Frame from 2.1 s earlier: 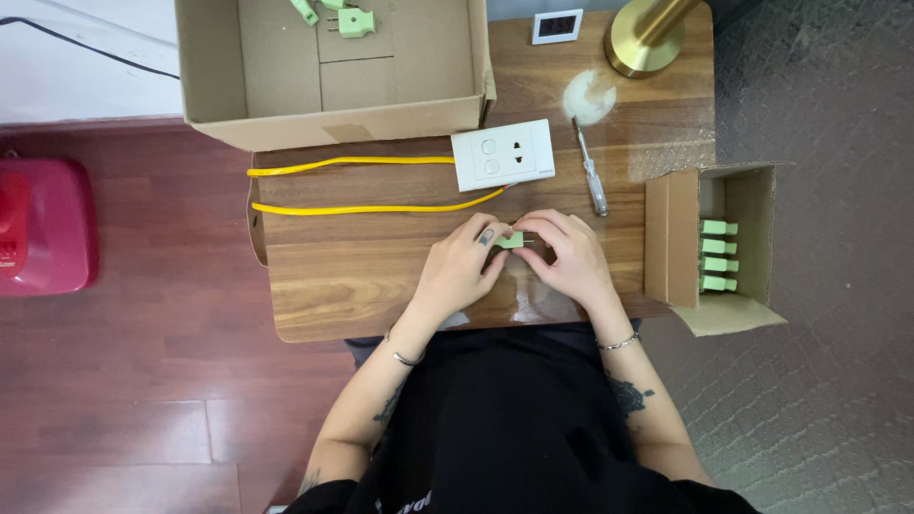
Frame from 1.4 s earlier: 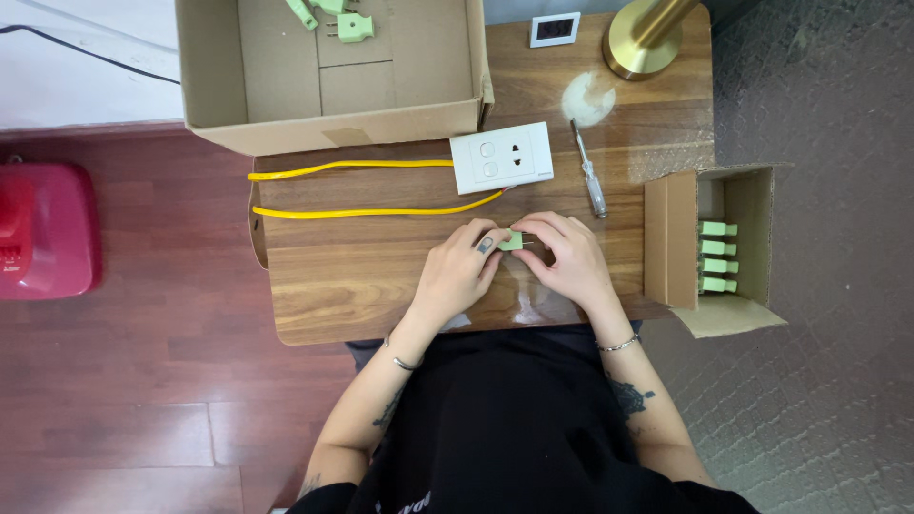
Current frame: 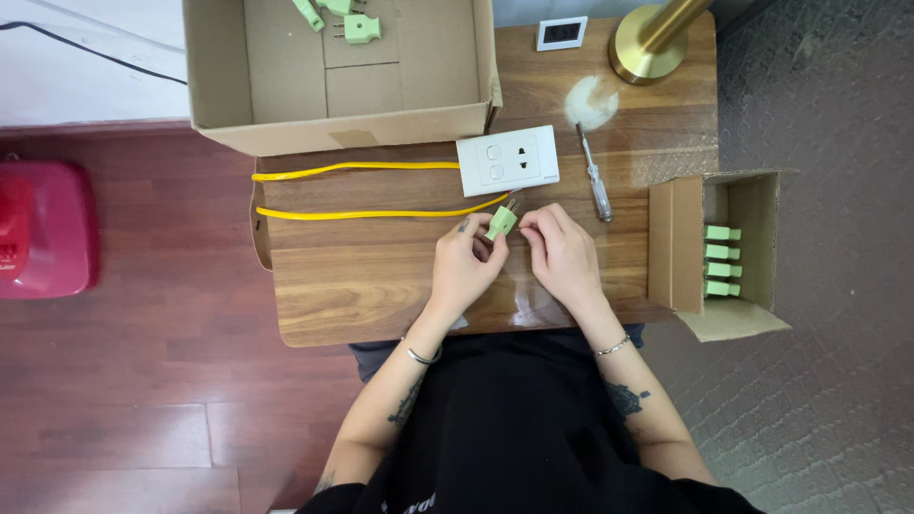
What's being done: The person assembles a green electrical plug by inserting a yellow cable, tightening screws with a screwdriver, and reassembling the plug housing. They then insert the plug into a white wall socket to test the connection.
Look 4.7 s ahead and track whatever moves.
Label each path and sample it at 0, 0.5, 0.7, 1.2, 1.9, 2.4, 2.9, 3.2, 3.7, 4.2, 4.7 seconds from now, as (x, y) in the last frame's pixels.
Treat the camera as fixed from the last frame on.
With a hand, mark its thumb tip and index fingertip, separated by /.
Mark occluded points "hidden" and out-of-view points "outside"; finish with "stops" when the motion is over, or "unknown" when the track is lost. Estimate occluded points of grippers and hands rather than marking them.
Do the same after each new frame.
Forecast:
clear-handled tester screwdriver: (594, 174) (594, 174) (594, 174) (594, 174) (594, 174) (609, 218) (553, 256) stops
right hand: (523, 227)/(523, 229) (509, 230)/(514, 231) (505, 233)/(514, 233) (506, 228)/(516, 227) (593, 197)/(610, 187) (610, 226)/(622, 224) (561, 266)/(564, 260) (559, 266)/(561, 260) (558, 270)/(560, 263) (562, 261)/(561, 245) (559, 268)/(569, 263)

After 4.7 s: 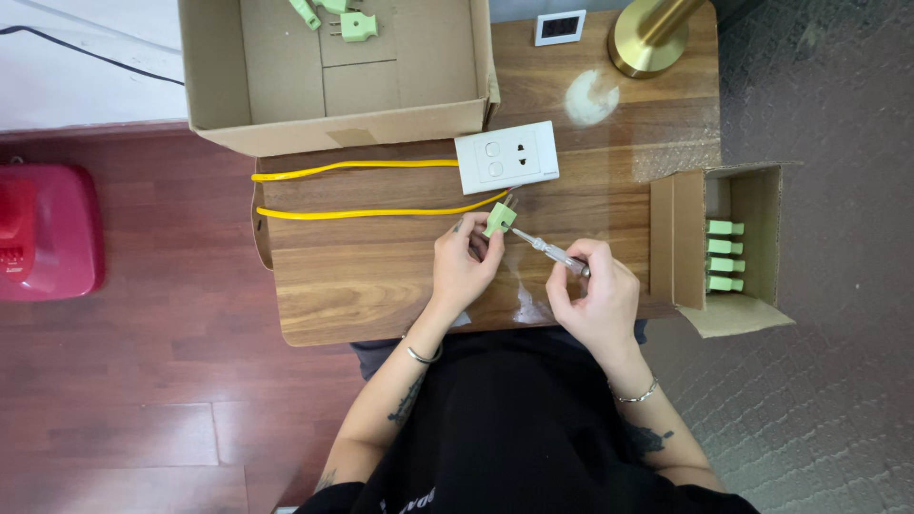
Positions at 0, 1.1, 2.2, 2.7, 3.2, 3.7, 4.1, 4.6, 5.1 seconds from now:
right hand: (559, 265)/(569, 260) (557, 251)/(557, 233) (560, 247)/(560, 234) (559, 250)/(564, 223) (552, 253)/(554, 249) (546, 255)/(551, 247) (549, 256)/(555, 253) (542, 253)/(557, 250) (540, 257)/(550, 252)

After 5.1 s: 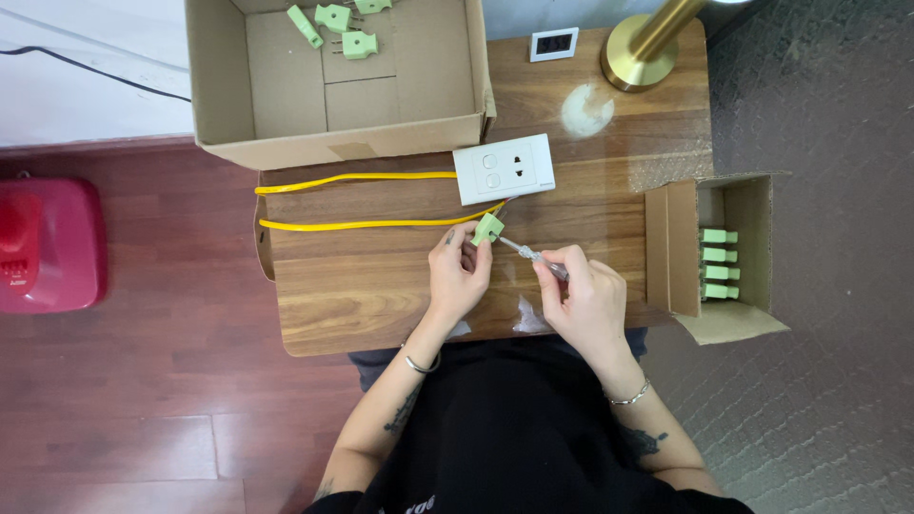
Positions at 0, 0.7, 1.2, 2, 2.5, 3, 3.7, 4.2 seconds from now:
green two-pin plug: (487, 228) (487, 230) (494, 228) (495, 230) (509, 237) (758, 248) hidden hidden
clear-handled tester screwdriver: (534, 257) (538, 255) (562, 253) (583, 192) stops
left hand: (483, 242)/(483, 228) (484, 243)/(482, 229) (489, 243)/(487, 226) (491, 243)/(490, 229) (509, 246)/(507, 232) (746, 256)/(788, 232) (703, 240)/(711, 239) (698, 213)/(727, 217)
right hand: (537, 266)/(546, 260) (541, 261)/(559, 267) (572, 253)/(575, 255) (582, 205)/(595, 208) (572, 206)/(591, 197) (580, 202)/(593, 195) stops

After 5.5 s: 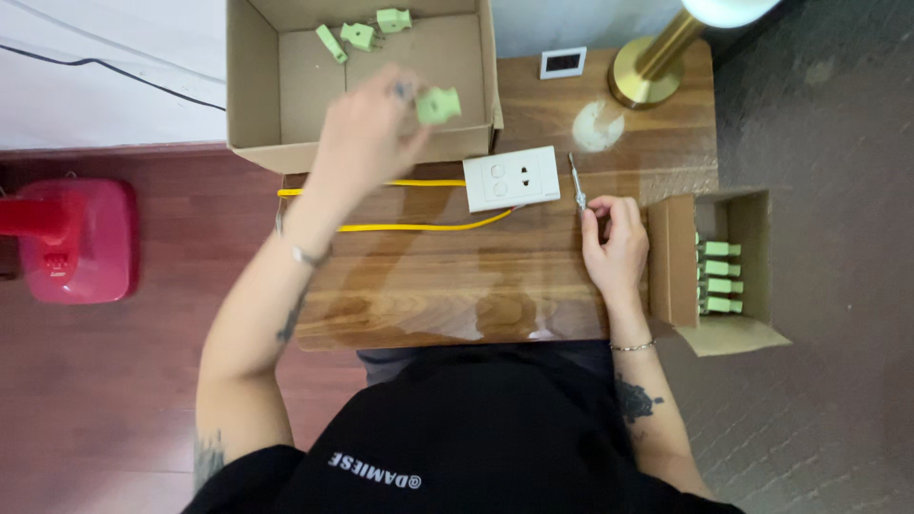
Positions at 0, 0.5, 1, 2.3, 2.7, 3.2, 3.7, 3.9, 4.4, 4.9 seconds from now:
green two-pin plug: (437, 106) (509, 246) (504, 240) (514, 238) (511, 239) (512, 238) (510, 239) stops
clear-handled tester screwdriver: (580, 197) (578, 195) (577, 195) (600, 215) (535, 220) (534, 217) (523, 219) (525, 216) (527, 223) (513, 230)
left hand: (424, 125)/(422, 91) (503, 266)/(499, 238) (504, 264)/(520, 237) (514, 250)/(509, 228) stops
right hand: (590, 212)/(590, 208) (582, 211)/(587, 205) (581, 211)/(584, 203) (594, 210)/(609, 209) (530, 215)/(542, 208) (526, 214)/(537, 206) (518, 218)/(526, 209) (518, 217)/(521, 201) (510, 217)/(521, 215) (505, 229)/(493, 210)

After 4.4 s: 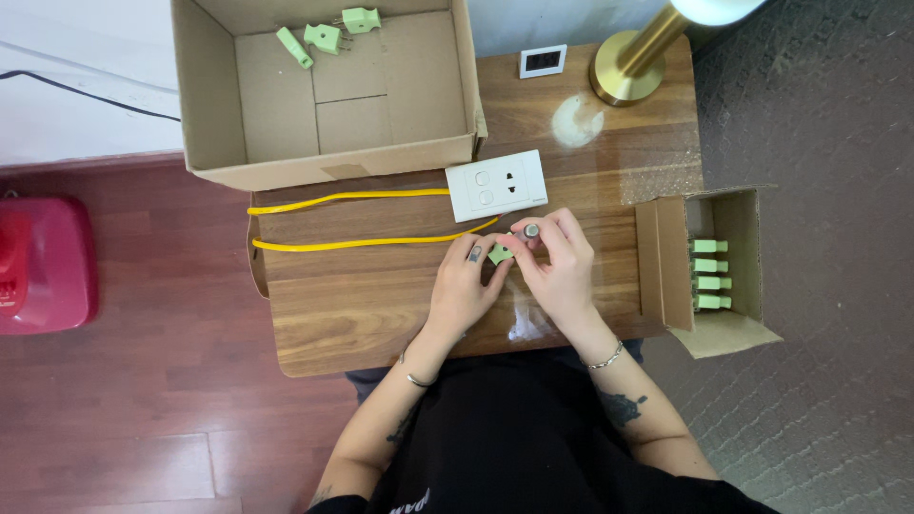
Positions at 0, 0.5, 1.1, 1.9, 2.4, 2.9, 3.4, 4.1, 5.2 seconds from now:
right hand: (504, 233)/(516, 230) (501, 247)/(486, 227) (513, 247)/(508, 240) (529, 242)/(503, 228) (514, 254)/(505, 245) (501, 264)/(518, 245) (509, 261)/(509, 233) (526, 243)/(500, 226) (495, 267)/(513, 247)

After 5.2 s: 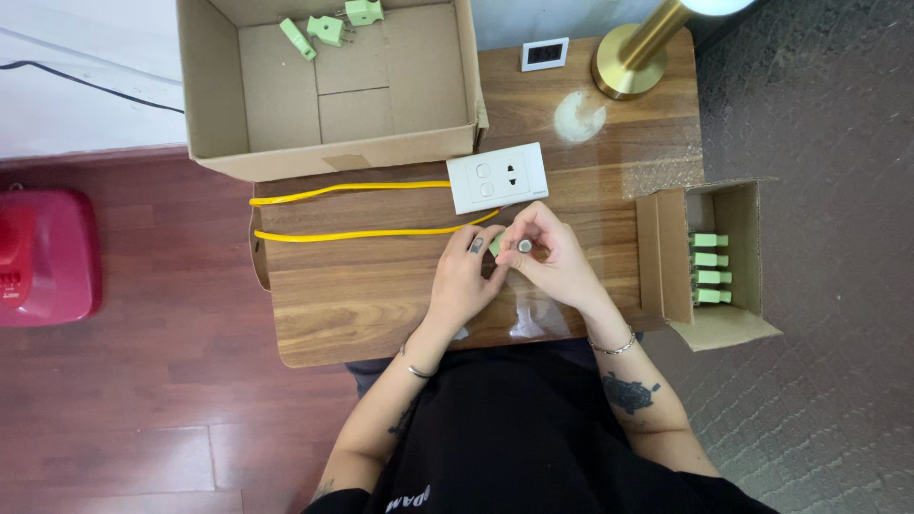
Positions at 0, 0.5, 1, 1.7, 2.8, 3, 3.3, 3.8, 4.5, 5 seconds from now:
clear-handled tester screwdriver: (520, 246) (510, 234) (514, 232) (587, 222) (566, 208) (570, 203) (575, 194) stops
right hand: (495, 256)/(513, 237) (515, 236)/(492, 219) (505, 236)/(507, 220) (577, 223)/(588, 218) (570, 230)/(563, 221) (575, 225)/(567, 214) (577, 222)/(570, 205) (549, 235)/(540, 226) (521, 259)/(520, 241) (511, 263)/(512, 242)

